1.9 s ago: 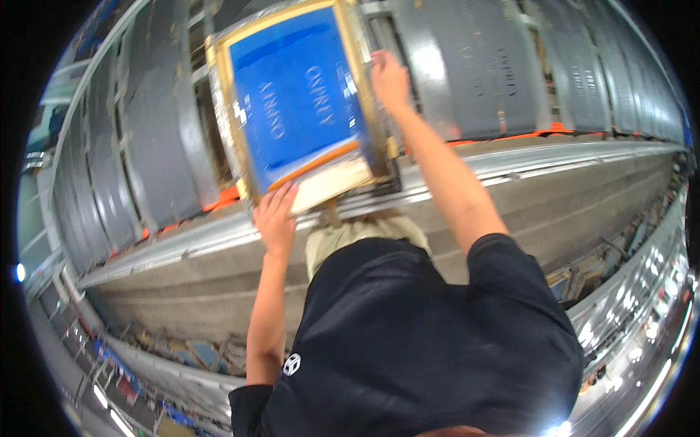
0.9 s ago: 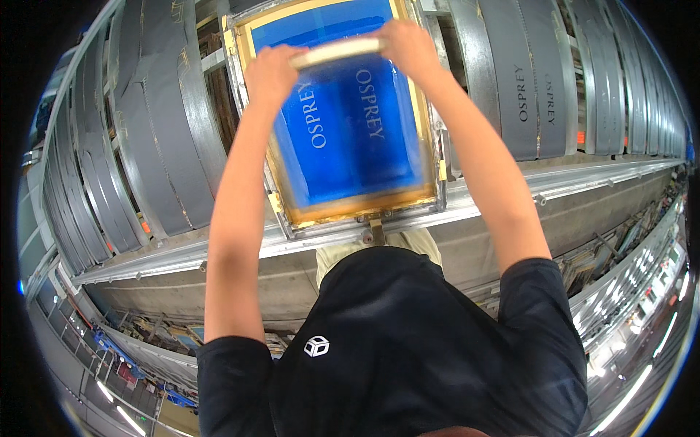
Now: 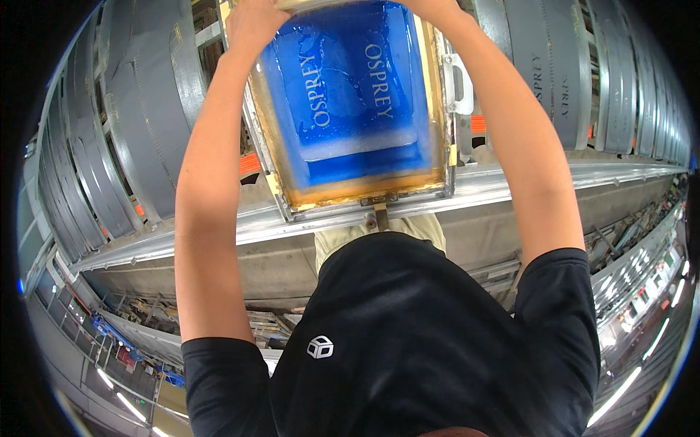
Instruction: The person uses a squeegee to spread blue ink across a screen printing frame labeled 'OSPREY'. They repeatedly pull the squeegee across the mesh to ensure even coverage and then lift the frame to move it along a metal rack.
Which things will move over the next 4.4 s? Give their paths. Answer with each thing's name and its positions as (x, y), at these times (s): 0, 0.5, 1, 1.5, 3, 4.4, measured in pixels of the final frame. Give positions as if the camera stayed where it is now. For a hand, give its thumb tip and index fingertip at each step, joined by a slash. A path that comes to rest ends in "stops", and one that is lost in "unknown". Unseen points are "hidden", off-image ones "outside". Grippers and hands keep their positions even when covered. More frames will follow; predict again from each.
blue OSPREY screen printing frame: (348, 87) (348, 87) (344, 85) (206, 127) (164, 126) (164, 126)
wooden squeegee with orange blade: (334, 2) (354, 120) (367, 158) (264, 181) (140, 86) (160, 109)
left hand: (286, 15)/(283, 6) (303, 132)/(321, 118) (320, 182)/(332, 160) (237, 209)/(233, 190) (126, 105)/(129, 86) (137, 124)/(142, 110)
right hand: outside (407, 120)/(397, 104) (448, 41)/(450, 36) (306, 53)/(308, 42) (150, 73)/(149, 61) (181, 102)/(180, 94)

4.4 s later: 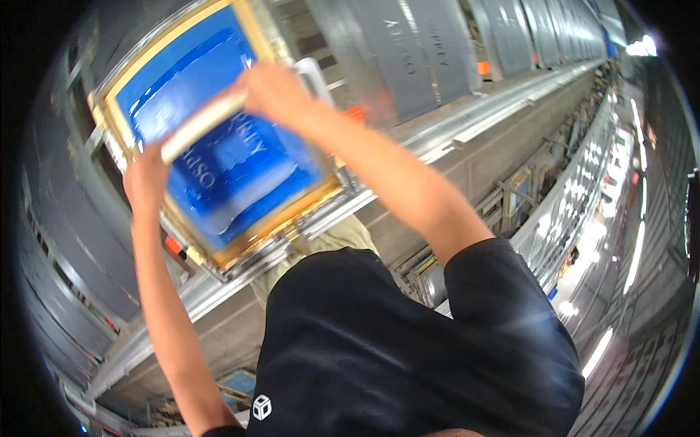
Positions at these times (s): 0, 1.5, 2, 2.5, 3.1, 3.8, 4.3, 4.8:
blue OSPREY screen printing frame: (217, 137) (94, 272) (95, 277) (74, 290) (74, 290) (74, 290) (74, 290) (67, 292)
wooden squeegee with orange blade: (203, 126) (158, 295) (163, 307) (59, 217) (129, 302) (69, 217) (131, 302) (121, 314)
left hand: (161, 161)/(163, 140) (153, 323)/(142, 305) (155, 328)/(145, 313) (57, 242)/(54, 226) (122, 318)/(115, 303) (57, 240)/(55, 232) (124, 323)/(119, 311) (123, 330)/(112, 321)
right hand: (247, 105)/(240, 97) (123, 182)/(127, 173) (123, 174)/(125, 163) (70, 206)/(61, 183) (149, 287)/(132, 281) (81, 193)/(74, 182) (129, 268)/(116, 243) (74, 185)/(78, 169)

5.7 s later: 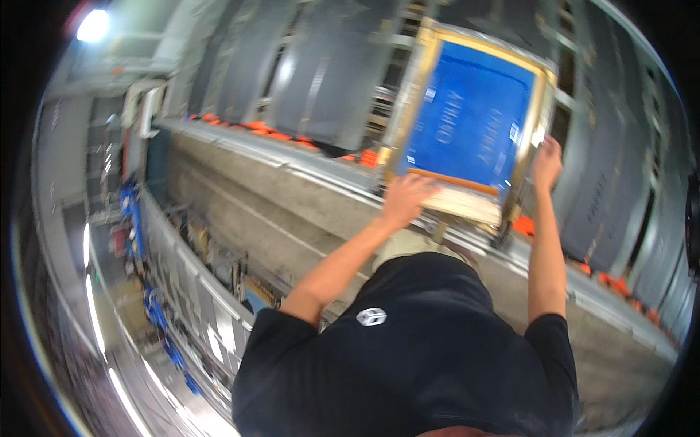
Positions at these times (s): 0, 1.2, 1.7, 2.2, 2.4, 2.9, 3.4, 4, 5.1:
blue OSPREY screen printing frame: (470, 126) (472, 109) (472, 109) (472, 109) (472, 109) (472, 107) (358, 67) (313, 66) (304, 54)
wooden squeegee with orange blade: (455, 199) (468, 140) (482, 95) (486, 85) (461, 153) (459, 176) (361, 135) (308, 127) (331, 58)
left hand: (415, 202)/(439, 187) (428, 132)/(448, 126) (444, 88)/(457, 80) (454, 76)/(463, 71) (422, 143)/(439, 138) (417, 172)/(434, 161) (324, 144)/(337, 126) (278, 133)/(290, 121) (303, 60)/(315, 54)
right hand: (546, 143)/(548, 137) (506, 157)/(499, 143) (515, 110)/(515, 102) (515, 105)/(519, 95) (501, 175)/(497, 159) (554, 125)/(556, 125) (459, 65)/(463, 66) (396, 63)/(402, 62) (357, 62)/(355, 52)

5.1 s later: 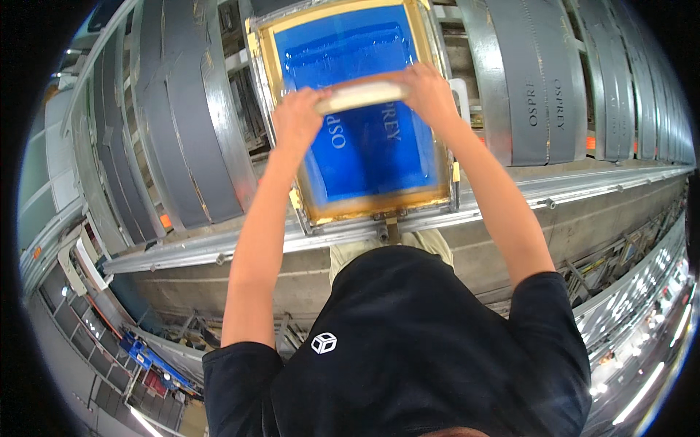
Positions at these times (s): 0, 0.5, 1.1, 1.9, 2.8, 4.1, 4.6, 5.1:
blue OSPREY screen printing frame: (355, 111) (355, 111) (355, 111) (342, 100) (181, 161) (201, 139) stops
wooden squeegee with orange blade: (362, 94) (358, 104) (400, 75) (381, 166) (214, 223) (206, 200) (170, 95) (192, 173)
left hand: (312, 110)/(327, 96) (313, 116)/(326, 103) (347, 95)/(348, 90) (355, 179)/(358, 164) (196, 238)/(197, 224) (187, 214)/(188, 198) (150, 121)/(154, 107) (170, 185)/(176, 175)
right hand: (408, 92)/(398, 79) (410, 97)/(396, 86) (434, 82)/(430, 66) (452, 36)/(447, 26) (240, 105)/(245, 100) (240, 192)/(225, 181) (194, 84)/(193, 76) (225, 166)/(211, 156)

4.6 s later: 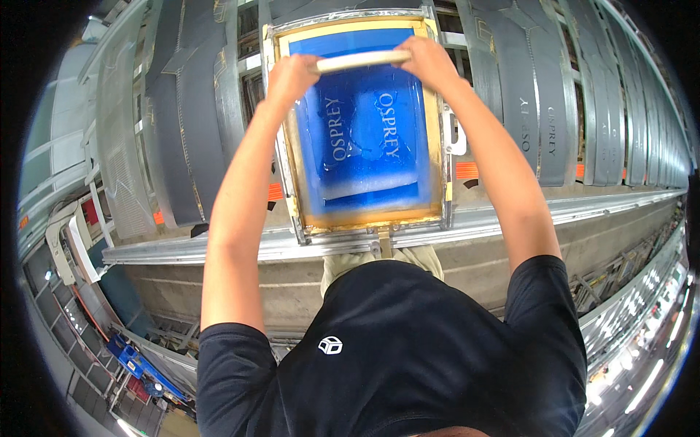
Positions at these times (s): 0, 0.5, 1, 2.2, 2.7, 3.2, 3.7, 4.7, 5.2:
blue OSPREY screen printing frame: (362, 125) (362, 125) (358, 113) (200, 153) (190, 150) (190, 150) (190, 150) (184, 144) (197, 127)
wooden squeegee with orange blade: (360, 61) (369, 157) (374, 191) (222, 228) (202, 114) (207, 155) (196, 131) (205, 191) (202, 168)
left hand: (314, 76)/(323, 63) (323, 164)/(337, 153) (333, 202)/(342, 190) (197, 245)/(201, 227) (174, 135)/(180, 116) (183, 166)/(190, 153) (173, 148)/(177, 134) (182, 211)/(185, 195) (180, 186)/(181, 171)
right hand: (400, 67)/(399, 58) (416, 161)/(407, 147) (454, 91)/(457, 84) (264, 111)/(268, 103) (224, 106)/(227, 83) (242, 150)/(232, 137) (228, 123)/(219, 110) (233, 129)/(248, 107) (262, 83)/(272, 77)

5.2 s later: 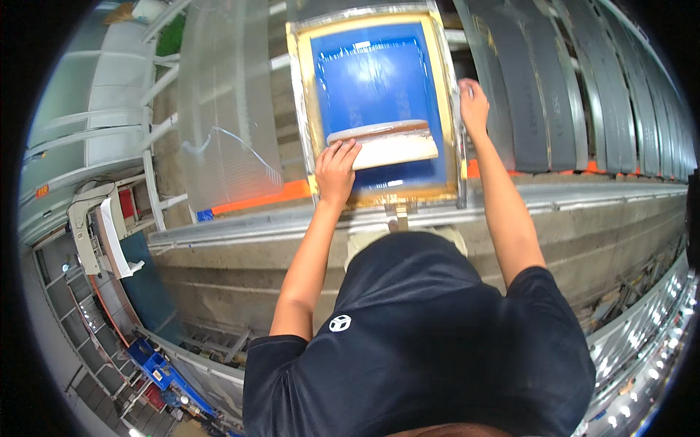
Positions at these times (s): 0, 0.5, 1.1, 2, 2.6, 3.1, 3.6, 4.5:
blue OSPREY screen printing frame: (377, 104) (374, 100) (368, 92) (320, 124) (403, 176) (346, 125) (403, 181) (464, 214)
wooden squeegee with orange blade: (385, 145) (350, 77) (298, 126) (247, 237) (378, 293) (249, 251) (304, 267) (365, 282)
left hand: (343, 162)/(356, 145) (324, 105)/(319, 97) (280, 154)/(291, 153) (274, 270)/(261, 262) (409, 313)/(384, 303) (271, 284)/(262, 266) (335, 307)/(310, 285) (375, 316)/(351, 290)
right hand: (461, 81)/(461, 79) (457, 75)/(456, 75) (496, 48)/(490, 38) (437, 28)/(416, 26) (454, 70)/(440, 72) (470, 57)/(458, 59) (517, 130)/(502, 123) (571, 184)/(558, 166)

